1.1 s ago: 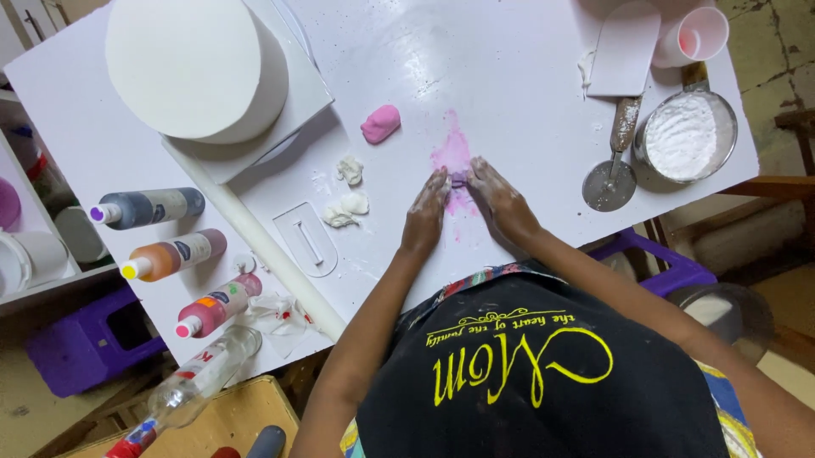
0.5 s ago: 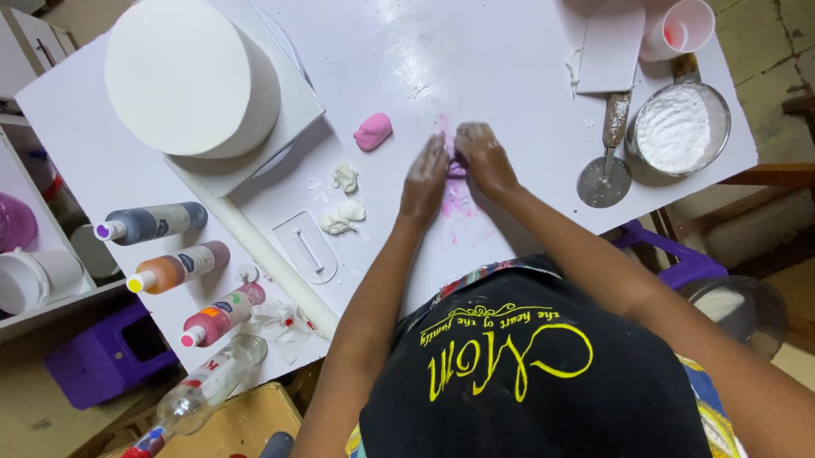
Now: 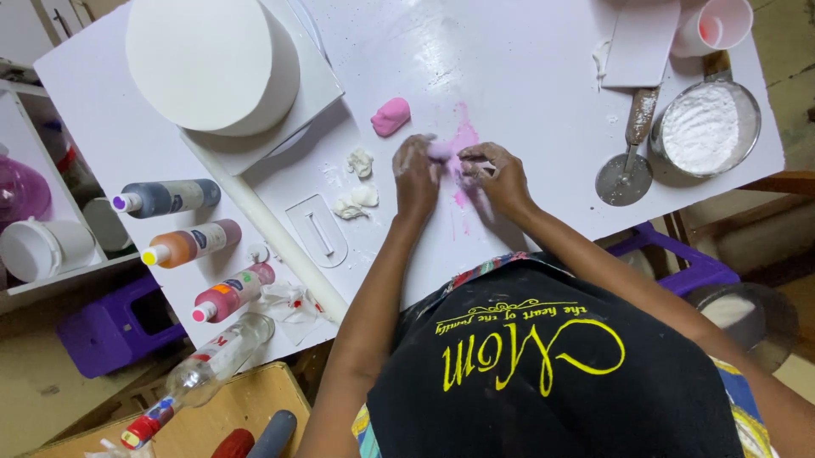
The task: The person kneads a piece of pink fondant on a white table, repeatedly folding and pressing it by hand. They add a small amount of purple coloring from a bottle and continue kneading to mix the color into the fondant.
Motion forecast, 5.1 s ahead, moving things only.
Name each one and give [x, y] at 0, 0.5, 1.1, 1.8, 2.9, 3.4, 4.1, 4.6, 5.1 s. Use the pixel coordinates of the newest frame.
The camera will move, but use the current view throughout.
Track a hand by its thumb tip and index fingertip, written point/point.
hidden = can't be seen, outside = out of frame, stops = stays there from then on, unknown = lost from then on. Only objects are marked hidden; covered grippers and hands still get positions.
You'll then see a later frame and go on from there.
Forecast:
purple fondant piece: [446, 155] [399, 146] [478, 188] [470, 187] [471, 162] [475, 184] [483, 184] [527, 188] [462, 205]
left hand: [439, 162]/[430, 143] [394, 144]/[401, 134] [468, 200]/[465, 178] [469, 201]/[460, 199] [462, 166]/[470, 147] [466, 191]/[462, 173] [471, 198]/[470, 177] [453, 191]/[452, 173] [458, 188]/[476, 181]
right hand: [459, 168]/[461, 155] [465, 178]/[459, 168] [474, 202]/[478, 174] [483, 205]/[487, 184] [478, 147]/[479, 129] [488, 179]/[486, 173] [503, 163]/[488, 177] [541, 126]/[524, 180] [450, 186]/[462, 125]

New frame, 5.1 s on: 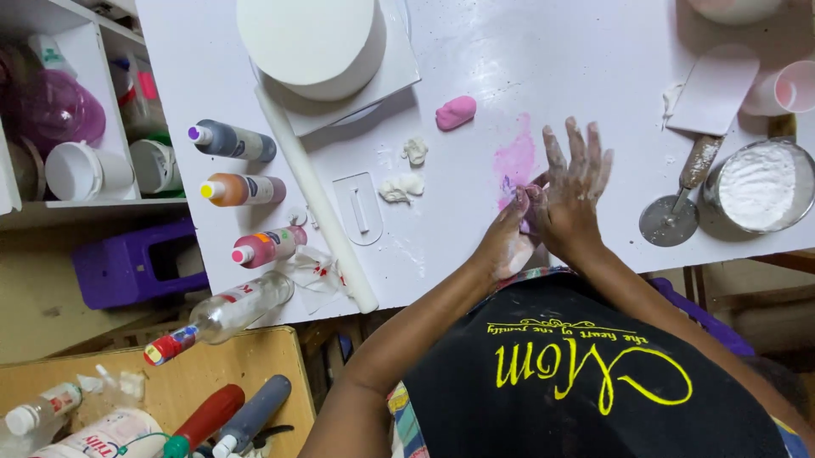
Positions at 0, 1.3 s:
purple fondant piece: [522, 210] [456, 74]
left hand: [523, 192]/[540, 190] [478, 274]/[457, 236]
right hand: [528, 182]/[552, 128] [499, 279]/[468, 256]

